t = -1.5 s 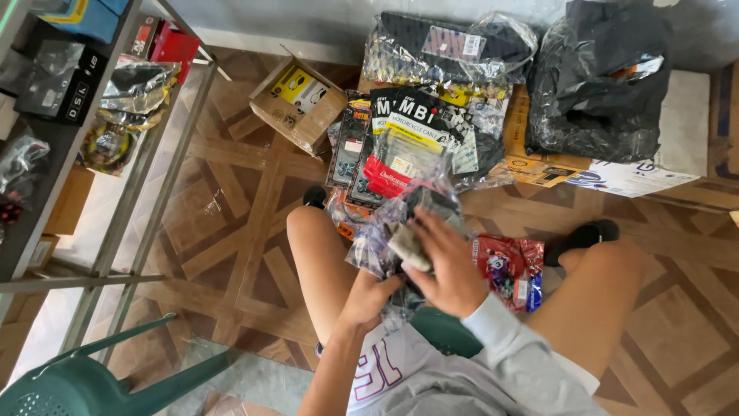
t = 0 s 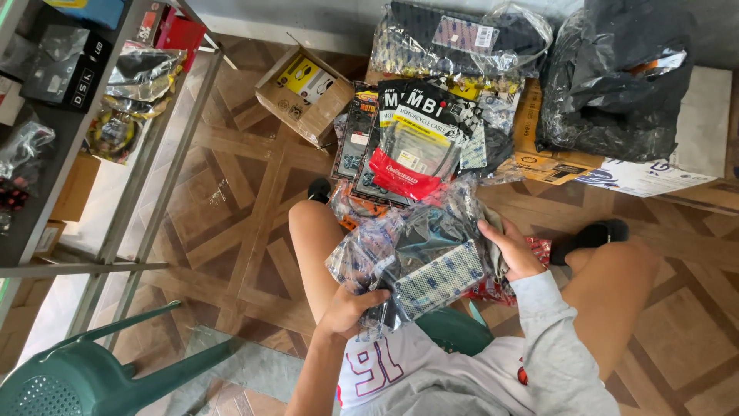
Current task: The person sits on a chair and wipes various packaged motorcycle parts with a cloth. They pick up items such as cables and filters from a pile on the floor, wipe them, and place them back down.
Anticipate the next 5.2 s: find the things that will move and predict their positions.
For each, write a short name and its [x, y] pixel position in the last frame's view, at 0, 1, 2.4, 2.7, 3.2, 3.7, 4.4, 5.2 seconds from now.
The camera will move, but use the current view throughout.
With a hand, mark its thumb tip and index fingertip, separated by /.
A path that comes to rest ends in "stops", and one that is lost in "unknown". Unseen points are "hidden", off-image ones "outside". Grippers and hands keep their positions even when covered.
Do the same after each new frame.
clear plastic bag of black parts with patterned label: [416, 257] [416, 246] [406, 236] [401, 244] [468, 225] [458, 262] [447, 265] [414, 259]
grey-beige wiping cloth: [494, 245] [490, 242] [477, 248] [479, 265] hidden hidden hidden [433, 280]
left hand: [396, 298]/[389, 290] [394, 294]/[388, 285] [371, 288]/[374, 270] [363, 269]/[353, 255] [352, 276]/[319, 246] [352, 271]/[324, 239] [352, 271]/[328, 237] [342, 267]/[322, 234]
right hand: [478, 224]/[476, 209] [474, 223]/[473, 208] [463, 240]/[452, 221] [452, 254]/[451, 240] [488, 234]/[514, 249] [469, 267]/[490, 273] [452, 282]/[469, 274] [427, 290]/[440, 275]

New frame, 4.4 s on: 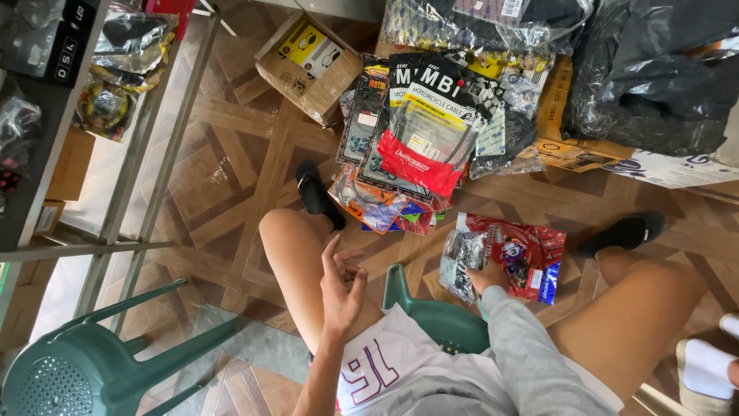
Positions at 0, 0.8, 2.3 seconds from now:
clear plastic bag of black parts with patterned label: [463, 263] [428, 260] [429, 230]
grey-beige wiping cloth: hidden [446, 270] [438, 193]
left hand: [362, 274]/[336, 237] [351, 269]/[329, 235] [322, 218]/[318, 211]
right hand: [466, 271]/[483, 263] [439, 281]/[453, 264] [443, 176]/[440, 175]

